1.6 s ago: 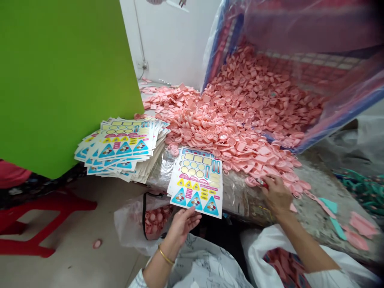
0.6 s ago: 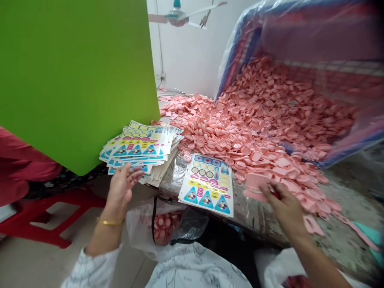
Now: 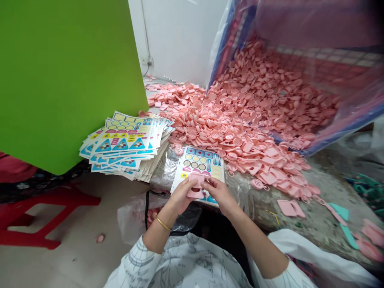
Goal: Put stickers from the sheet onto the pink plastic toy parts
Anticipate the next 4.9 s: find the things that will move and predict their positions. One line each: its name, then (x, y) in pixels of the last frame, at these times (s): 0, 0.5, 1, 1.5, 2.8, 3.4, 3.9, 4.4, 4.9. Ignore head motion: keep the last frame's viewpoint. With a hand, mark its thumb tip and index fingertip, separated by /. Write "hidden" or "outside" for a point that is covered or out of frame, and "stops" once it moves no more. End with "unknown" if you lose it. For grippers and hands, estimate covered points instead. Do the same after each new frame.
rectangular pink toy part: (196, 186) (192, 166) (191, 167) (190, 167) (194, 178) (195, 180) (201, 190) hidden hidden
rectangular pink toy part: (291, 208) (291, 208) (291, 208) (291, 208) (291, 208) (291, 208) (292, 207) (294, 206) (233, 185)
blue heart sticker: (191, 150) (191, 150) (191, 150) (191, 151) (193, 172) (195, 173) (201, 183) hidden hidden
left hand: (199, 180)/(201, 177) (195, 161)/(194, 161) (193, 162)/(193, 162) (193, 162)/(193, 162) (183, 165)/(196, 167) (195, 170)/(197, 170) (212, 188)/(206, 184) outside (230, 185)/(229, 180)
right hand: (202, 181)/(201, 180) (202, 152)/(199, 150) (200, 153)/(197, 154) (195, 151)/(199, 154) (200, 173)/(207, 177) (200, 174)/(206, 178) (257, 185)/(256, 185) (297, 212)/(287, 199) (236, 176)/(235, 180)

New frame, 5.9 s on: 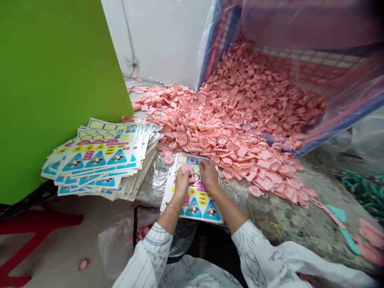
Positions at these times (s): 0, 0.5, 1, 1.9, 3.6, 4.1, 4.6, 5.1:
rectangular pink toy part: (188, 172) (187, 172) (186, 172) (194, 195) hidden hidden hidden hidden
rectangular pink toy part: hidden hidden hidden hidden hidden hidden (225, 225) (196, 179)
blue heart sticker: (193, 161) (193, 161) (192, 160) (194, 182) hidden hidden hidden hidden
left hand: (191, 171)/(190, 168) (190, 171)/(189, 168) (190, 172)/(190, 169) (181, 173)/(196, 177) unknown
right hand: (202, 165)/(199, 163) (202, 165)/(199, 163) (197, 161)/(201, 164) (203, 181)/(208, 189) (263, 179)/(276, 176) (273, 187)/(278, 178) (219, 213)/(213, 209) (211, 165)/(209, 164)

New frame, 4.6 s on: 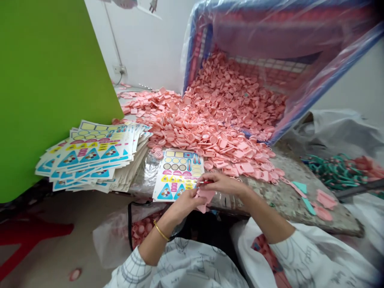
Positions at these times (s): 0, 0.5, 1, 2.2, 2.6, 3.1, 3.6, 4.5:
rectangular pink toy part: (205, 197) (183, 168) (182, 168) (183, 169) (184, 168) (187, 178) (186, 180) (192, 192)
blue heart sticker: (188, 155) (188, 155) (188, 155) (187, 155) (193, 140) (187, 172) (185, 174) (191, 186)
left hand: (208, 200)/(209, 196) (186, 166)/(185, 165) (186, 169)/(183, 166) (187, 168)/(185, 166) (186, 167)/(184, 165) (179, 171)/(186, 170) (179, 172)/(186, 172) (189, 180)/(189, 182)
right hand: (199, 187)/(195, 187) (196, 157)/(195, 157) (196, 157)/(194, 157) (190, 156)/(195, 157) (198, 141)/(203, 150) (192, 172)/(198, 179) (191, 175)/(198, 181) (189, 193)/(200, 191)

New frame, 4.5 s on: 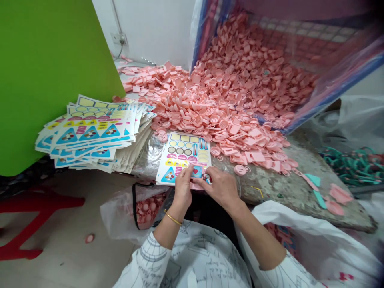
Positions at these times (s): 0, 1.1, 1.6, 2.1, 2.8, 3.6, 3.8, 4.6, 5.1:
round pink toy part: (241, 170) (242, 169) (234, 175) (188, 186) (166, 163) (166, 162) (167, 162) (172, 176) (172, 178)
round yellow sticker: (172, 150) (172, 150) (172, 150) (172, 150) (172, 150) (170, 151) (171, 133) (172, 176) (171, 178)
left hand: (195, 166)/(195, 168) outside/(330, 272) (233, 205)/(243, 216) (195, 183)/(194, 179) (170, 159)/(167, 161) (171, 160)/(169, 160) (171, 161)/(169, 160) (161, 166)/(173, 168) (161, 167)/(174, 170)
right hand: (194, 178)/(206, 177) (245, 172)/(243, 166) (240, 177)/(235, 170) (197, 175)/(196, 175) (180, 149)/(180, 151) (174, 150)/(179, 152) (174, 134)/(181, 140) (177, 174)/(186, 175) (177, 176)/(185, 175)

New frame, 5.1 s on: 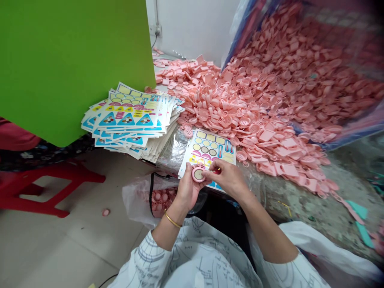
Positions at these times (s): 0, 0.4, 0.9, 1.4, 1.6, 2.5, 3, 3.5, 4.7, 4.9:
round pink toy part: (241, 156) (241, 156) (242, 158) (242, 160) (242, 161) (196, 171) (195, 156) (195, 155) (204, 167) (204, 167)
round yellow sticker: (205, 150) (205, 150) (205, 150) (205, 150) (205, 150) (205, 150) (205, 150) (205, 150) (203, 166) (204, 167)
left hand: (189, 161)/(201, 166) (200, 168)/(201, 171) (167, 191)/(161, 187) unknown
right hand: (203, 173)/(211, 173) (203, 174)/(210, 175) (240, 167)/(242, 167) (240, 160)/(240, 160) (242, 163)/(239, 160) (217, 153)/(211, 157) (213, 150)/(211, 151) (212, 151)/(210, 153) (209, 165)/(215, 166) (209, 165)/(215, 166)

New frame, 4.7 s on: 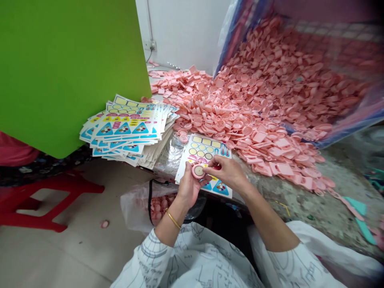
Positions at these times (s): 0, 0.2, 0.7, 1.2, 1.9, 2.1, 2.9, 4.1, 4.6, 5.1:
round pink toy part: hidden hidden hidden hidden (212, 182) (199, 172) (198, 161) (200, 163) (200, 164) (177, 174)
round yellow sticker: (209, 155) (209, 155) (209, 155) (209, 155) (209, 155) (209, 155) (209, 155) (200, 162) (201, 164) (177, 174)
left hand: (188, 160)/(200, 163) (190, 161)/(201, 163) (200, 172)/(197, 170) (171, 197)/(163, 192) (221, 186)/(219, 172) (205, 168)/(200, 170) (201, 159)/(198, 159) (191, 154)/(200, 156) (194, 156)/(201, 157) (183, 169)/(177, 168)
right hand: (204, 169)/(210, 169) (203, 169)/(210, 169) (199, 176)/(203, 176) (234, 147)/(235, 147) (216, 175)/(214, 180) (219, 154)/(215, 156) (219, 158)/(215, 158) (206, 161)/(211, 162) (206, 162)/(211, 164) (217, 165)/(221, 163)

